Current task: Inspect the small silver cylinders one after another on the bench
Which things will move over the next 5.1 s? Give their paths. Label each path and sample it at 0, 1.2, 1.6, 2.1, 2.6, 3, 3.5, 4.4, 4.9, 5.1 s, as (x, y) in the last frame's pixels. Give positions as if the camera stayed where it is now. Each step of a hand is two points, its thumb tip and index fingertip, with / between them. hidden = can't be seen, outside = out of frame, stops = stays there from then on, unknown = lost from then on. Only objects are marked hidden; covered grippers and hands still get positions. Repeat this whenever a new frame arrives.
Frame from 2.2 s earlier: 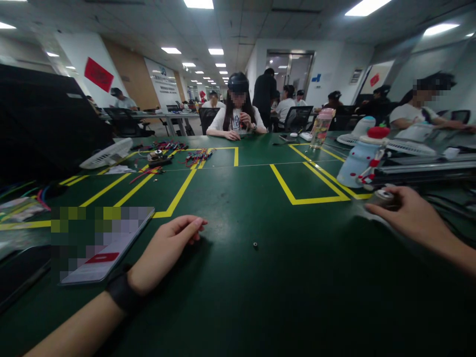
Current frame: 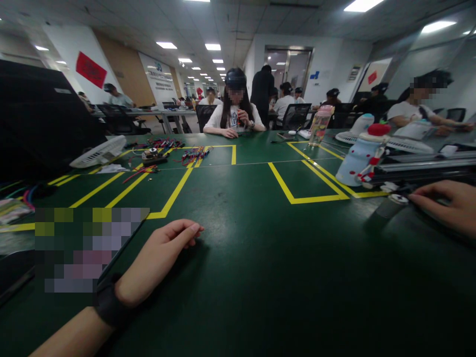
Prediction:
small silver cylindrical motor: (392, 205) (392, 205) (392, 205) (392, 205) (392, 205) (389, 205) (314, 213) (254, 239) stops
left hand: (202, 225)/(204, 233) (201, 225)/(204, 231) (201, 225)/(204, 233) (201, 226)/(203, 231) (200, 225)/(203, 231) (198, 226)/(202, 231) (233, 243)/(232, 221) (261, 251)/(258, 243) (258, 238)/(263, 225) (254, 228)/(258, 230)
right hand: (410, 201)/(414, 199) (408, 199)/(407, 194) (400, 197)/(404, 195) (398, 197)/(403, 196) (404, 197)/(406, 198) (382, 207)/(400, 198) (321, 207)/(317, 203) (269, 258)/(256, 230) (259, 256)/(259, 217) (258, 255)/(258, 217)

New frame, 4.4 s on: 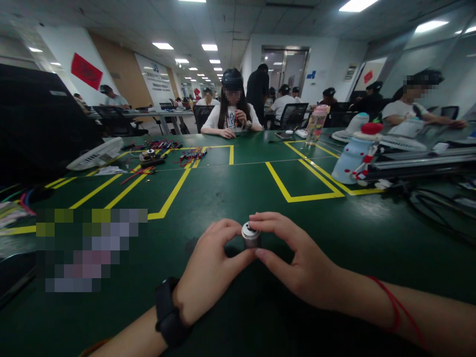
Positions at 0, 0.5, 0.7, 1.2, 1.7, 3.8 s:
small silver cylindrical motor: (251, 236) (252, 236) (253, 237) (257, 235) (369, 199) (395, 207)
left hand: (258, 248)/(255, 241) (254, 236)/(260, 223) (251, 226)/(255, 227) (248, 245)/(250, 247) (186, 235)/(189, 234) (181, 236)/(184, 245)
right hand: (265, 254)/(251, 227) (256, 253)/(256, 215) (255, 252)/(254, 216) (260, 250)/(255, 221) (358, 204)/(369, 192) unknown

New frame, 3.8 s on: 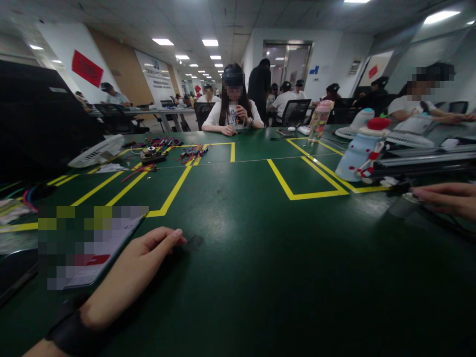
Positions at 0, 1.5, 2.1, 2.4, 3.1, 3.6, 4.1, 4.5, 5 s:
small silver cylindrical motor: (404, 205) (404, 205) (402, 205) (312, 210) (246, 222) (254, 233) (258, 232) (260, 231) (400, 199)
left hand: (182, 234)/(185, 243) (182, 234)/(185, 242) (183, 234)/(187, 242) (210, 238)/(210, 232) (250, 232)/(247, 221) (259, 247)/(257, 236) (252, 217)/(254, 220) (252, 243)/(251, 243) (181, 229)/(183, 229)

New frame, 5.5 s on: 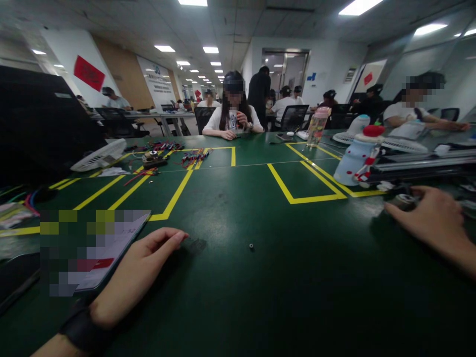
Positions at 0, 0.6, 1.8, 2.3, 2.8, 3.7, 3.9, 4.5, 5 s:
small silver cylindrical motor: (400, 205) (398, 207) (398, 207) (396, 207) (344, 208) (253, 231) (260, 235) (262, 239) (263, 237)
left hand: (185, 235)/(187, 237) (189, 237)/(190, 241) (189, 237)/(191, 239) (187, 238)/(189, 240) (213, 245)/(216, 233) (256, 243)/(247, 234) (263, 248)/(260, 241) (262, 235)/(269, 231) (251, 232)/(253, 232)
right hand: (387, 201)/(404, 186) (313, 199)/(310, 199) (405, 200)/(409, 200) (391, 213)/(406, 201) (340, 219)/(352, 199) (278, 241)/(266, 219) (273, 245)/(263, 229) (270, 252)/(259, 232) (267, 251)/(261, 221)

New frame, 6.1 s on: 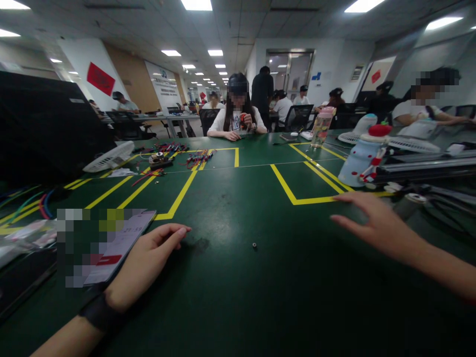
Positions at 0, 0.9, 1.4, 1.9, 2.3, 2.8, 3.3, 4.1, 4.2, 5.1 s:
small silver cylindrical motor: (409, 205) (409, 205) (409, 205) (409, 206) (399, 199) (272, 257) (255, 230) (259, 238) (260, 238) (315, 206)
left hand: (189, 231)/(190, 230) (187, 234)/(188, 234) (186, 235)/(188, 234) (188, 234)/(189, 236) (192, 237)/(194, 234) (268, 266)/(276, 240) (253, 240)/(243, 231) (259, 234)/(265, 225) (260, 230)/(266, 227) (212, 224)/(216, 224)
right hand: (339, 219)/(338, 197) (414, 197)/(423, 194) (411, 192)/(422, 192) (407, 213)/(417, 195) (388, 207)/(403, 189) (273, 238)/(260, 248) (286, 238)/(267, 223) (265, 250)/(261, 213) (264, 250)/(260, 214) (317, 212)/(315, 192)

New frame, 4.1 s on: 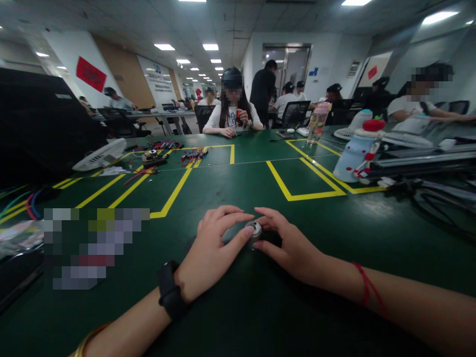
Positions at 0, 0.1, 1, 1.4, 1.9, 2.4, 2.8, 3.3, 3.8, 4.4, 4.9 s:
small silver cylindrical motor: (253, 234) (254, 234) (309, 202) (398, 202) (397, 201) (397, 201) (397, 201) (397, 201) (395, 201) (376, 191) (268, 250)
left hand: (252, 230)/(258, 221) (254, 226)/(259, 224) (205, 221)/(210, 221) (178, 229)/(182, 229) (180, 232)/(183, 235) (178, 232)/(181, 236) (178, 234)/(182, 236) (179, 233)/(182, 237) (177, 236)/(182, 238) (192, 239)/(196, 237) (259, 258)/(272, 237)
right hand: (258, 246)/(255, 209) (258, 246)/(254, 211) (311, 207)/(310, 187) (393, 201)/(402, 190) (266, 246)/(258, 234) (381, 184)/(377, 178) (414, 192)/(420, 191) (409, 195)/(402, 188) (392, 203)/(402, 194) (370, 195)/(383, 184) (261, 230)/(252, 242)

